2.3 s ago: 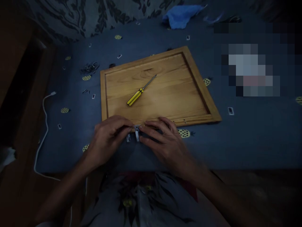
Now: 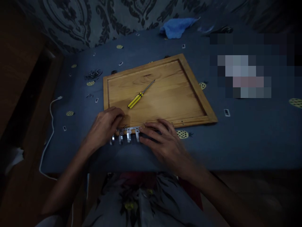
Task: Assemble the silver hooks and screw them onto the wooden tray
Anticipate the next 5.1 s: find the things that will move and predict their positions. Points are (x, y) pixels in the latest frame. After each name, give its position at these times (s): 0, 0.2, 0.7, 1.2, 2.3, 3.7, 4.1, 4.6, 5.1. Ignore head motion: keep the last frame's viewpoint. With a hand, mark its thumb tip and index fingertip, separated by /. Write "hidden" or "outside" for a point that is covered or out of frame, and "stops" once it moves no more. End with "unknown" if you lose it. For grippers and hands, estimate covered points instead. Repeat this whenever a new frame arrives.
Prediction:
left hand: (121, 116)/(125, 119) (123, 121)/(126, 124) (125, 125)/(126, 132) unknown

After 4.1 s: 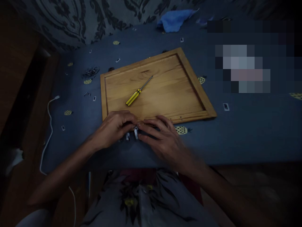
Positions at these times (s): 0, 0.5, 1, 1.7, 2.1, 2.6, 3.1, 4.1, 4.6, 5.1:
yellow and black screwdriver: (138, 92) (138, 92) (138, 92) (138, 92) (138, 92) (138, 92) (138, 92) (138, 92) (137, 90) (143, 100)
left hand: (135, 124)/(138, 127) (135, 124)/(139, 127) (134, 125)/(138, 127) (134, 131)/(133, 125) (140, 139)/(135, 126) (142, 138)/(136, 127) (143, 138)/(136, 127) stops
right hand: (143, 137)/(136, 136) (143, 137)/(137, 137) (143, 137)/(137, 136) (142, 138)/(137, 136) (141, 138)/(137, 137) (142, 138)/(136, 137) (142, 138)/(137, 136) (145, 110)/(133, 103) (137, 93)/(134, 92) (135, 99)/(145, 99)

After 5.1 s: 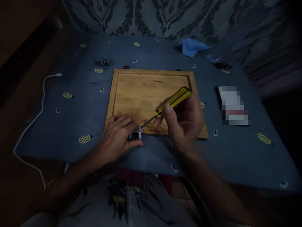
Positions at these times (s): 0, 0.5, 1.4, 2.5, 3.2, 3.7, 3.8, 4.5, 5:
yellow and black screwdriver: (165, 107) (160, 109) (157, 116) (156, 114) (161, 114) (159, 115) (158, 115) (144, 111) (138, 112)
right hand: (163, 105)/(168, 107) (155, 108)/(162, 110) (148, 120)/(159, 115) (153, 116)/(146, 107) (155, 113)/(158, 114) (147, 117)/(156, 116) (148, 118)/(153, 113) (134, 116)/(139, 110) (124, 118)/(136, 113)

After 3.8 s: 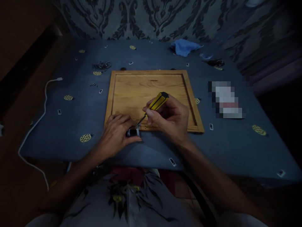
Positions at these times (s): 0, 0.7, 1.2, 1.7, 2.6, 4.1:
yellow and black screwdriver: (152, 109) (139, 106) (133, 107) (142, 105) (142, 106) (140, 111)
right hand: (142, 112)/(148, 108) (129, 110)/(134, 106) (120, 112)/(132, 109) (133, 106)/(141, 105) (133, 106)/(141, 105) (131, 115)/(143, 111)

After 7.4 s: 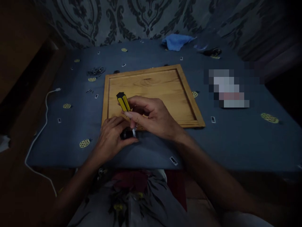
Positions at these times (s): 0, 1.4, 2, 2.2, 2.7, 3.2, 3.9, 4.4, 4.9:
yellow and black screwdriver: (126, 109) (128, 106) (129, 107) (129, 107) (130, 106) (130, 106) (133, 105) stops
right hand: (120, 114)/(121, 111) (125, 111)/(121, 108) (123, 112)/(127, 110) (123, 112)/(127, 110) (122, 111)/(125, 109) (123, 110)/(125, 108) (122, 107)/(132, 106) stops

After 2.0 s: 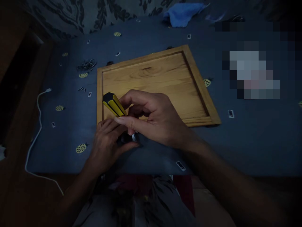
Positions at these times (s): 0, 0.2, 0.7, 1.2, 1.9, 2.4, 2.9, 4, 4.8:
right hand: (112, 118)/(117, 115) (112, 119)/(117, 115) (110, 118)/(115, 114) (109, 118)/(114, 113) (109, 113)/(124, 109) (110, 114)/(123, 110) (110, 112)/(124, 110) (107, 118)/(114, 110) (107, 118)/(119, 110)

